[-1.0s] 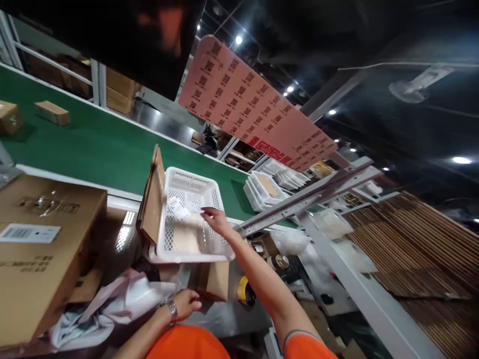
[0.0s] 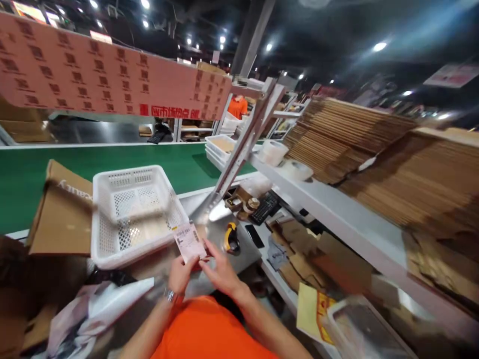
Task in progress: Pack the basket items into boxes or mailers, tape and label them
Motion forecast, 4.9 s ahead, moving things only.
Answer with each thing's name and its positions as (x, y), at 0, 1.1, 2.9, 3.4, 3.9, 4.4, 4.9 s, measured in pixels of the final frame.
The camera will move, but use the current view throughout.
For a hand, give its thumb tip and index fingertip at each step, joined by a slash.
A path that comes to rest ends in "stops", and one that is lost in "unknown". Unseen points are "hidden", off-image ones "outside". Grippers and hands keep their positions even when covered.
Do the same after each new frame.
white shipping label: (189, 242) (255, 266) (199, 240) (193, 239) (196, 240) stops
right hand: (200, 263)/(197, 239) (278, 285)/(268, 286) unknown

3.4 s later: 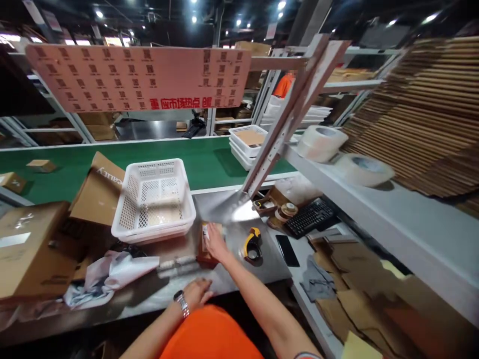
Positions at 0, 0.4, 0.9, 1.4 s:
left hand: (214, 294)/(215, 288) (170, 286)/(175, 289) (143, 260)/(147, 254) (158, 241)/(153, 243)

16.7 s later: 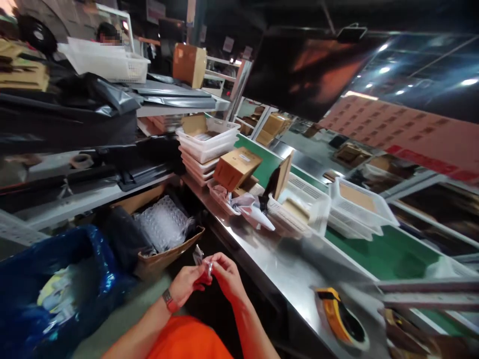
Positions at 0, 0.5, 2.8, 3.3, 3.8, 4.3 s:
scrap of clear tape: (203, 260) (167, 263) hidden hidden hidden hidden
flattened brown cardboard box: (282, 177) (282, 177) (289, 177) (357, 189) (354, 277) (325, 256)
left hand: (205, 263)/(210, 276) (159, 259)/(160, 272) (284, 189)/(277, 188) (343, 195)/(335, 195) (363, 276)/(378, 285) (309, 253)/(313, 250)
right hand: (212, 261)/(211, 262) (175, 258)/(178, 259) unknown

